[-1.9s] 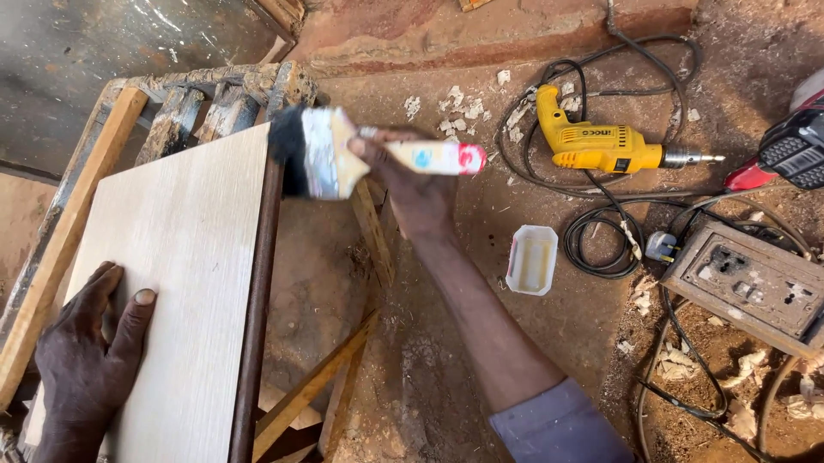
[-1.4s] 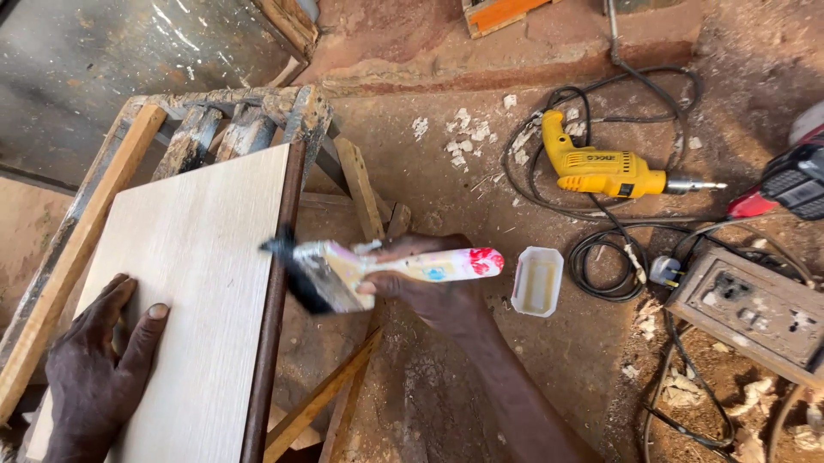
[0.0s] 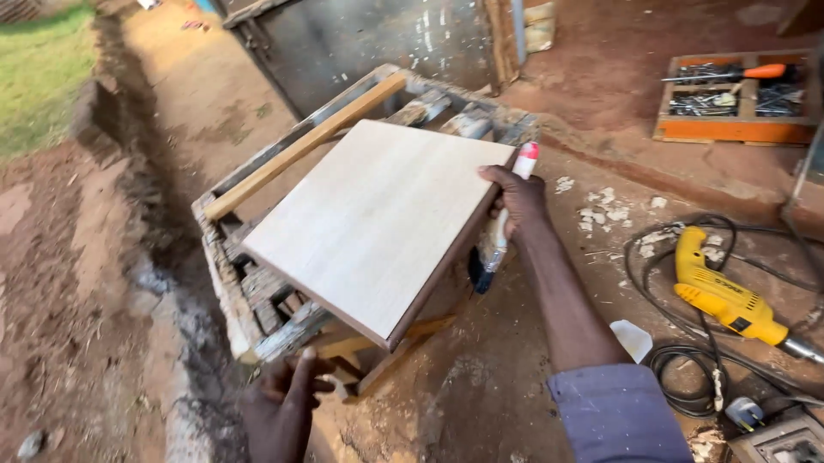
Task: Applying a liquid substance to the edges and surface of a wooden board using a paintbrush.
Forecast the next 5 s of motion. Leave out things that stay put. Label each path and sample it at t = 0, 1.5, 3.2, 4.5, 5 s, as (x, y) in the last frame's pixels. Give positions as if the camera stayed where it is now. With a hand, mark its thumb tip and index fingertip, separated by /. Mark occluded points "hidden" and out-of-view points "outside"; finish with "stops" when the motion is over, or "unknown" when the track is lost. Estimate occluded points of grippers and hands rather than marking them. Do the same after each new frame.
wide paintbrush with red-tipped wooden handle: (501, 225) (592, 337) (641, 327) (624, 335) (656, 338)
pale square wooden board with dark edges: (380, 221) (360, 217) (371, 243) stops
left hand: (310, 347)/(329, 363) (441, 170)/(426, 169) unknown
right hand: (482, 171)/(492, 177) (623, 287)/(610, 295) (645, 324)/(665, 339) (622, 326)/(635, 329) (661, 331)/(677, 343)

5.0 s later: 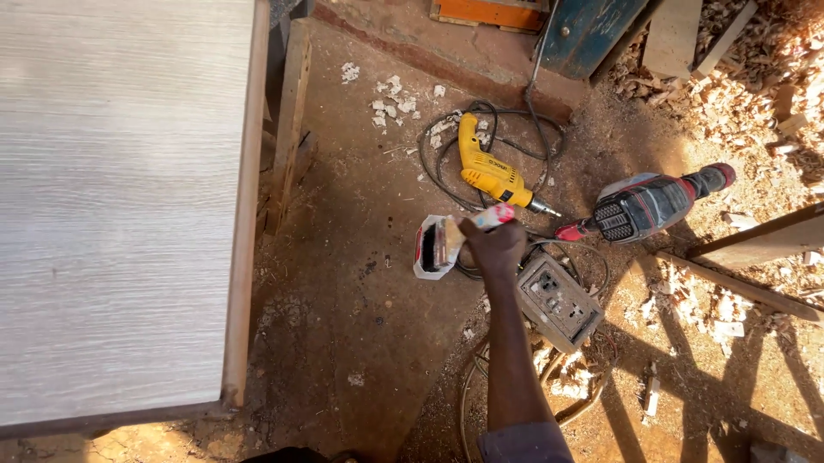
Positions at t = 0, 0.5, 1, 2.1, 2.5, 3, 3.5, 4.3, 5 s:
wide paintbrush with red-tipped wooden handle: (461, 233) (495, 216) (367, 221) (378, 248) (450, 268) (379, 108) (375, 218) (385, 331) (330, 328)
right hand: (464, 226)/(477, 233) (535, 214)/(520, 229) (396, 204)/(394, 204) (393, 222)/(399, 237) (454, 241)/(472, 250) (388, 80)/(396, 95) (371, 187)/(388, 199) (399, 301)/(411, 327) (361, 321)/(364, 314)

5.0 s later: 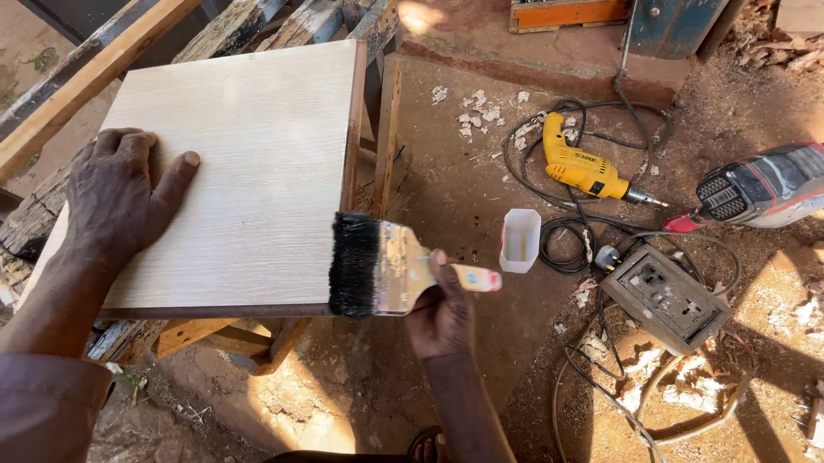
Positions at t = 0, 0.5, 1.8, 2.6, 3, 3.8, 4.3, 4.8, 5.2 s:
wide paintbrush with red-tipped wooden handle: (412, 270) (421, 279) (398, 247) (411, 294) (449, 259) (422, 268) (430, 260) (411, 244) (429, 220)
right hand: (436, 263)/(440, 263) (441, 272)/(446, 272) (418, 238)/(425, 244) (432, 283)/(447, 281) (468, 246)/(526, 220) (406, 237)/(440, 242) (416, 220)/(452, 244) (395, 200)/(420, 207) (422, 180)/(457, 212)

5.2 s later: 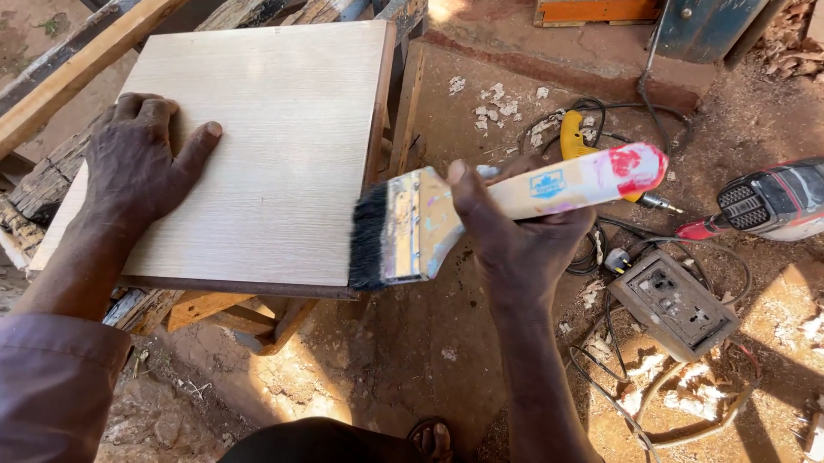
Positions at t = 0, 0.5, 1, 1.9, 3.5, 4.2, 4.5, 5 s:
wide paintbrush with red-tipped wooden handle: (463, 212) (447, 234) (466, 86) (440, 121) (533, 219) (579, 212) (611, 181) (447, 74)
left hand: (213, 129)/(172, 113) (215, 126)/(177, 110) (221, 123)/(179, 104) (215, 130)/(176, 90) unknown
right hand: (460, 170)/(493, 205) (440, 196)/(470, 206) (466, 52)/(480, 73) (444, 89)/(457, 108) (521, 213)/(543, 220) (576, 191)/(596, 205) (646, 168)/(622, 171) (468, 52)/(464, 70)

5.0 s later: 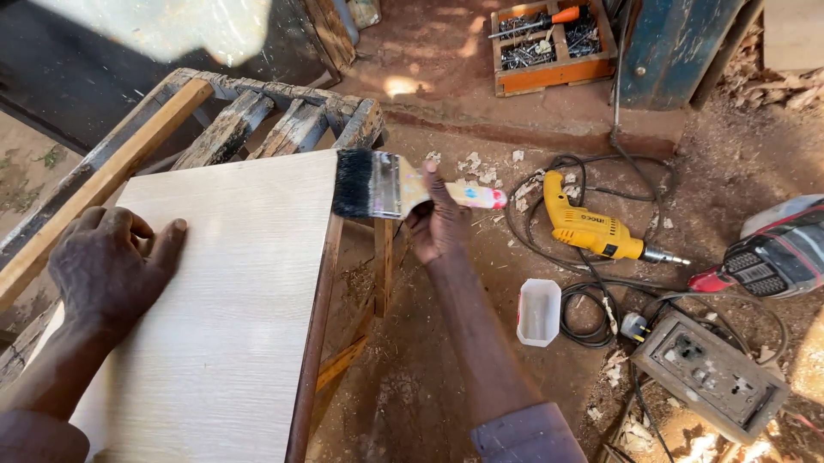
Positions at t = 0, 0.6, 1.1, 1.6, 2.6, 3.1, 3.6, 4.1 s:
wide paintbrush with red-tipped wooden handle: (412, 188) (429, 160) (439, 218) (410, 109) (393, 119) (375, 209) (406, 276) (430, 177)
right hand: (427, 169)/(429, 179) (437, 138)/(448, 150) (421, 192)/(439, 209) (395, 88)/(403, 97) (378, 87)/(393, 100) (358, 186)/(369, 199) (394, 239)/(422, 247) (423, 161)/(461, 156)

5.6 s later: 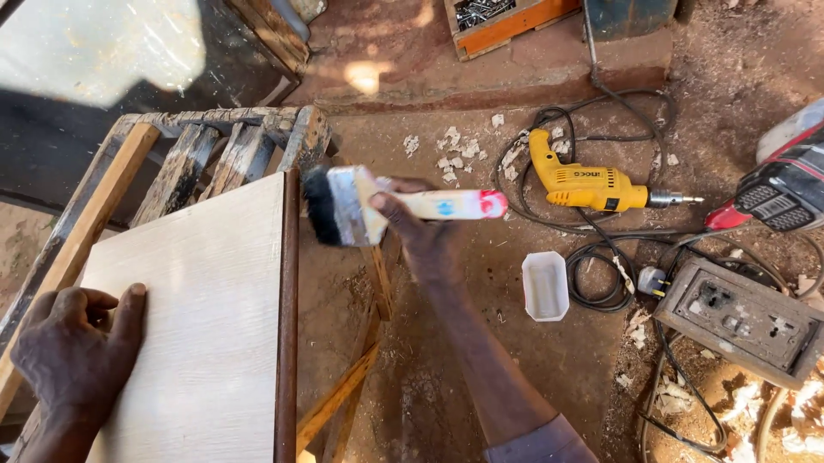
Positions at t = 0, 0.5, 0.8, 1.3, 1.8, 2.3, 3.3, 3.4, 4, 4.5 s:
wide paintbrush with red-tipped wooden handle: (386, 206) (368, 129) (291, 124) (308, 128) (302, 106) (364, 137) (327, 160) (350, 169) (345, 170) (360, 155)
pale square wooden board with dark edges: (174, 354) (181, 330) (151, 322) (130, 326) (145, 330) (172, 342) (181, 349) (186, 342) stops
left hand: (139, 286)/(110, 313) (171, 282)/(133, 300) (176, 268)/(129, 273) (154, 264)/(99, 266) (153, 273)/(105, 280) (211, 304)/(140, 289) (166, 277)/(113, 300) (166, 276)/(115, 300) (161, 273)/(124, 309) (158, 274)/(121, 308)
right hand: (372, 199)/(383, 188) (342, 120)/(366, 110) (274, 121)/(293, 108) (292, 125)/(313, 118) (282, 114)/(304, 115) (335, 162)/(355, 145) (304, 172)/(322, 161) (332, 183)/(347, 172) (324, 177)/(342, 175) (349, 138)/(370, 144)

